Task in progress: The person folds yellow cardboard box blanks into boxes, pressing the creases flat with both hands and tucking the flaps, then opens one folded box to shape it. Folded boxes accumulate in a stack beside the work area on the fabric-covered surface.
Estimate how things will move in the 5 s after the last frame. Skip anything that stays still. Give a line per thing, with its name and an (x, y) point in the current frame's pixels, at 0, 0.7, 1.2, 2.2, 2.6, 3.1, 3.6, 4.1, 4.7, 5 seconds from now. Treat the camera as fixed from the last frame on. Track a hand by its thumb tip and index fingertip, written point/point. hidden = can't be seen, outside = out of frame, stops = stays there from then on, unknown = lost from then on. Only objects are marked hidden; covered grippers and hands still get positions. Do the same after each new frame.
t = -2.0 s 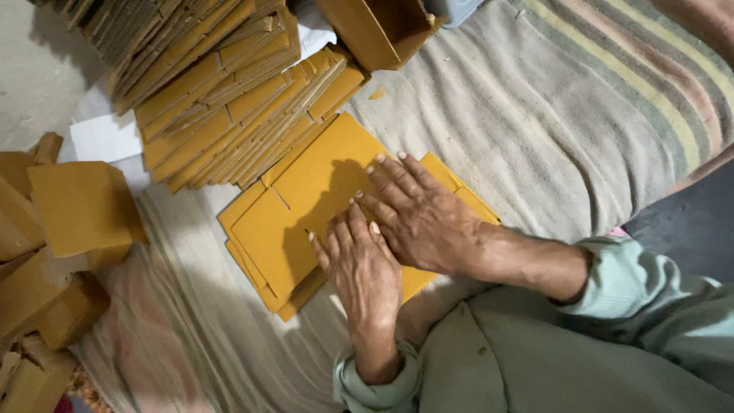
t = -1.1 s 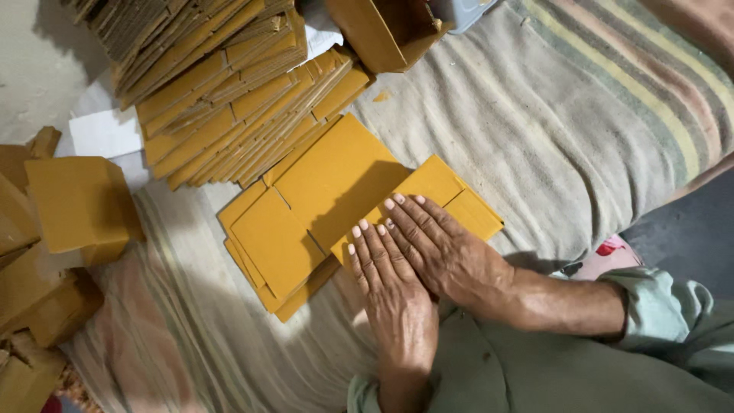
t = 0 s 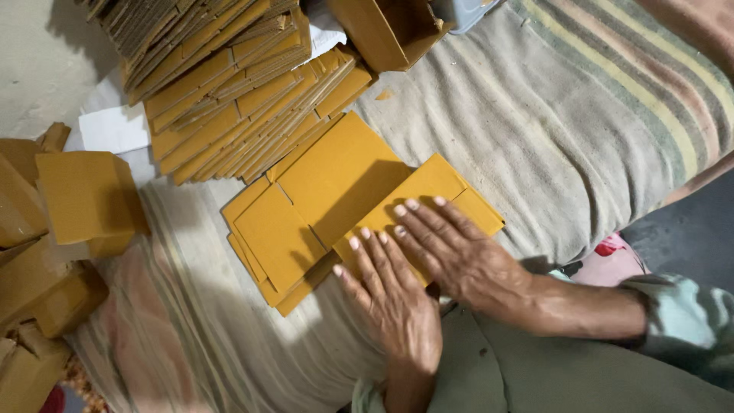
left hand: (429, 273)/(377, 231) (426, 296)/(363, 259) (423, 286)/(352, 253) (387, 222)/(361, 197) (383, 218)/(365, 227) (384, 228)/(367, 206) (381, 227)/(368, 210) (379, 226)/(365, 211) (382, 225)/(368, 208) (380, 224)/(362, 213)
right hand: (439, 256)/(386, 224) (471, 259)/(442, 205) (465, 249)/(439, 198) (386, 226)/(371, 196) (394, 212)/(413, 190) (382, 227)/(377, 201) (379, 228)/(378, 204) (382, 226)/(393, 208) (393, 202)/(405, 190) (387, 229)/(387, 213)

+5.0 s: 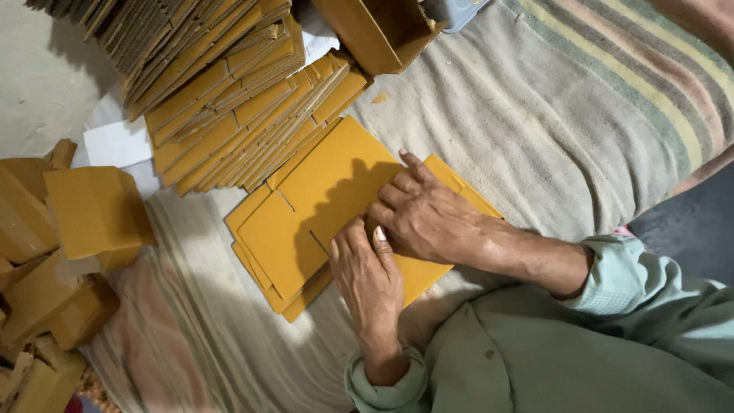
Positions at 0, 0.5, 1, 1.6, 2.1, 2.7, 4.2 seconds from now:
left hand: (381, 227)/(362, 217) (382, 232)/(364, 215) (386, 231)/(362, 212) (381, 234)/(361, 211) (382, 232)/(361, 211) (396, 233)/(360, 212) (388, 229)/(361, 214)
right hand: (387, 232)/(387, 216) (383, 232)/(391, 213) (392, 224)/(406, 199) (388, 228)/(408, 198) (389, 205)/(403, 190) (390, 210)/(408, 193) (390, 221)/(407, 191)

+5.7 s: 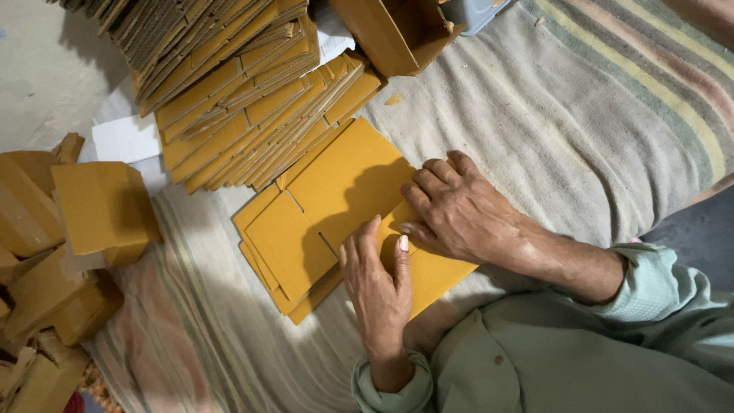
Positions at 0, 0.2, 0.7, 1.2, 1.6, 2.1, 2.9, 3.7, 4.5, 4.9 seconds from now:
left hand: (404, 237)/(375, 216) (406, 238)/(375, 217) (403, 241)/(376, 215) (391, 235)/(377, 213) (393, 234)/(378, 216) (380, 242)/(373, 212) (377, 242)/(372, 211) (414, 260)/(388, 223) (414, 266)/(384, 235) (439, 293)/(390, 253)
right hand: (407, 232)/(411, 188) (410, 232)/(412, 189) (405, 230)/(410, 185) (417, 220)/(422, 193) (410, 224)/(421, 192) (429, 199)/(417, 169) (430, 196)/(417, 165) (452, 210)/(429, 168) (452, 223)/(444, 176) (473, 226)/(449, 183)

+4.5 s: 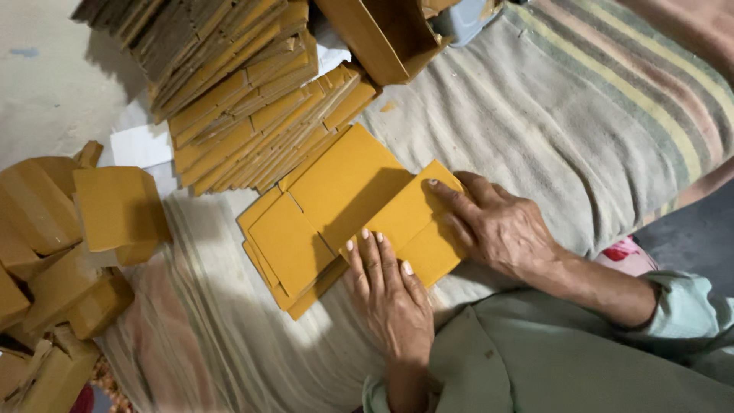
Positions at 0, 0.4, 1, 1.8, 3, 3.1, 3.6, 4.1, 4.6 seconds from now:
left hand: (405, 263)/(378, 233) (430, 289)/(383, 250) (430, 289)/(351, 255) (435, 283)/(351, 252) (378, 228)/(367, 220) (380, 230)/(372, 229) (386, 218)/(373, 221) (384, 222)/(374, 215) (375, 234)/(370, 209)
right hand: (442, 222)/(434, 177) (461, 224)/(440, 184) (381, 319)/(358, 246) (396, 246)/(380, 193) (404, 208)/(412, 191) (392, 217)/(390, 199) (406, 215)/(416, 198) (405, 216)/(420, 195) (411, 211)/(416, 190)

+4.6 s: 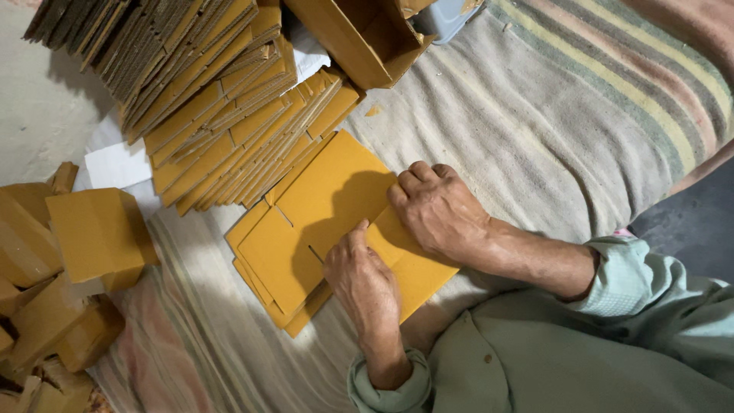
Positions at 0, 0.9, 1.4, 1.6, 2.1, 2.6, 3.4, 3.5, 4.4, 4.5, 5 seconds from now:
yellow cardboard box: (408, 244) (408, 245) (407, 245) (406, 245) (406, 242) (410, 239) (414, 238) (414, 237) (413, 254) (411, 251) (421, 252)
left hand: (369, 244)/(361, 219) (365, 241)/(353, 217) (364, 242)/(350, 215) (374, 235)/(351, 218) (381, 257)/(361, 223) (412, 274)/(371, 236) (434, 293)/(369, 253) (437, 294)/(382, 244) (371, 290)/(365, 271) (380, 297)/(358, 276) (441, 325)/(379, 273)
right hand: (404, 218)/(407, 196) (402, 220)/(407, 197) (405, 224)/(393, 183) (404, 223)/(394, 179) (410, 206)/(394, 174) (415, 262)/(407, 196) (443, 256)/(403, 220) (430, 271)/(395, 233) (446, 234)/(439, 194) (455, 247)/(433, 198) (489, 286)/(442, 218)

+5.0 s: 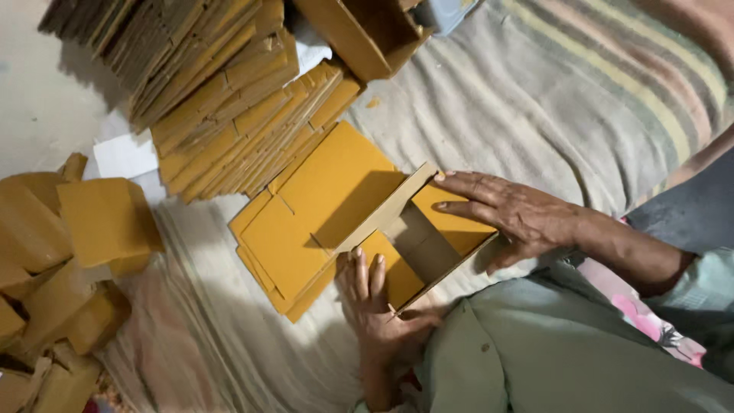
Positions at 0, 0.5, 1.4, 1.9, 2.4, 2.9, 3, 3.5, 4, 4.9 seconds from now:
left hand: (438, 313)/(379, 261) (391, 273)/(361, 251) (400, 280)/(353, 249) (350, 319)/(335, 257) (368, 294)/(359, 246) (363, 303)/(344, 254) (372, 292)/(349, 253) (381, 275)/(373, 251) (381, 273)/(370, 251) (373, 271)/(366, 252)
right hand: (486, 275)/(440, 207) (452, 215)/(443, 185) (434, 223)/(430, 182) (366, 297)/(336, 250) (416, 229)/(418, 174) (373, 289)/(349, 249) (378, 278)/(357, 241) (388, 241)/(384, 207) (410, 226)/(425, 199) (433, 299)/(392, 228)

